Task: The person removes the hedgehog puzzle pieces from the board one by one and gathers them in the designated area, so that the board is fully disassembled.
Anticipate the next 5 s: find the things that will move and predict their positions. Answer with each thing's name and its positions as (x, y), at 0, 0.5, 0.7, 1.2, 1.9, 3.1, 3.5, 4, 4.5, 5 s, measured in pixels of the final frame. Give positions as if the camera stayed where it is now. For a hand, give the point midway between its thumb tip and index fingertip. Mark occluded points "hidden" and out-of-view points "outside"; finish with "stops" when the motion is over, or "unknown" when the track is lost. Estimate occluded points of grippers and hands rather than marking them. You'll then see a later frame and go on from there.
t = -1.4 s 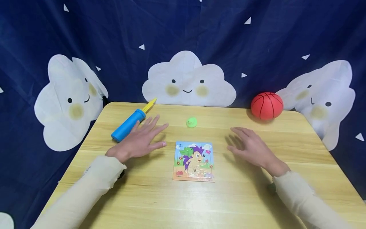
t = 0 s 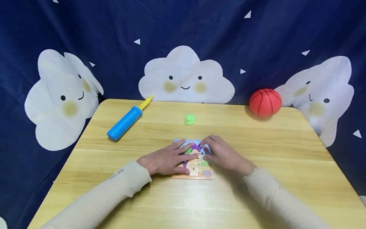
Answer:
puzzle corner piece with pink butterfly: (203, 148) (203, 146) (202, 146) (244, 138) (259, 144) hidden (259, 144) stops
puzzle edge piece with purple spikes and sky: (193, 146) (193, 146) (193, 146) (193, 146) (193, 146) (193, 146) (193, 146) (192, 146) (192, 145) (231, 139)
right hand: (202, 151) (199, 147) (201, 144) (243, 137) (258, 143) (228, 141) (203, 147) (198, 148) (200, 146) (237, 141)

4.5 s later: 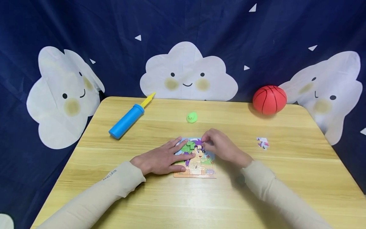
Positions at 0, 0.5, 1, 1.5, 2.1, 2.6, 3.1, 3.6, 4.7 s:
puzzle edge piece with purple spikes and sky: (195, 144) (235, 137) (248, 142) stops
puzzle corner piece with green leaf and sky: hidden hidden hidden hidden (184, 146) (183, 145) (184, 145) (208, 140) (228, 142)
right hand: (202, 144) (240, 139) (254, 145) (245, 140) (191, 148) (185, 151) (186, 151) (209, 142) (231, 146)

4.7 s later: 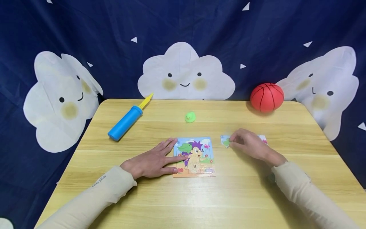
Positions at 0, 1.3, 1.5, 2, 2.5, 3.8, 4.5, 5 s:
puzzle edge piece with hedgehog snout and flower: (204, 156) (205, 155) (205, 153) (211, 153) (251, 157) hidden (265, 158) (265, 158)
right hand: (229, 144) (207, 156) (207, 155) (216, 151) (256, 156) (255, 152) (194, 156) (195, 155)

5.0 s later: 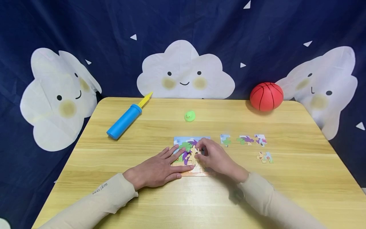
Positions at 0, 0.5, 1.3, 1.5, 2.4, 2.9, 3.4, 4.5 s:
beige puzzle piece with hedgehog body: (194, 154) (213, 150) (250, 158) stops
puzzle edge piece with red flower and purple spikes: (184, 157) (184, 157) (184, 157) (184, 157) (184, 157) (184, 157) (184, 157) (198, 150)
right hand: (195, 154) (215, 147) (253, 156) (252, 156) (239, 151) (205, 150) (184, 155) (202, 149)

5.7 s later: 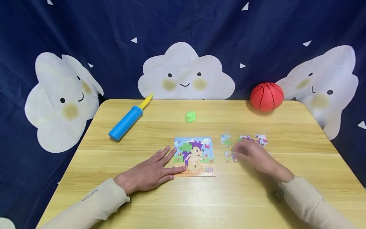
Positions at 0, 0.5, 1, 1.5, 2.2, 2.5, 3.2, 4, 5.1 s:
puzzle corner piece with lilac rock: (207, 168) (207, 168) (207, 168) (207, 168) (206, 165) (220, 164) (274, 177) stops
right hand: (233, 155) (231, 155) (221, 157) (208, 167) (210, 166) (226, 165) (279, 174) (277, 176) (205, 165)

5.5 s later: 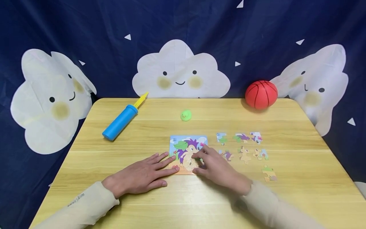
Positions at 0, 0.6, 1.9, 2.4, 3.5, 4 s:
puzzle edge piece with hedgehog feet: (189, 167) (189, 166) (248, 174) (248, 174) hidden (253, 174)
right hand: (192, 166) (192, 166) (253, 172) (251, 172) (231, 167) (194, 165)

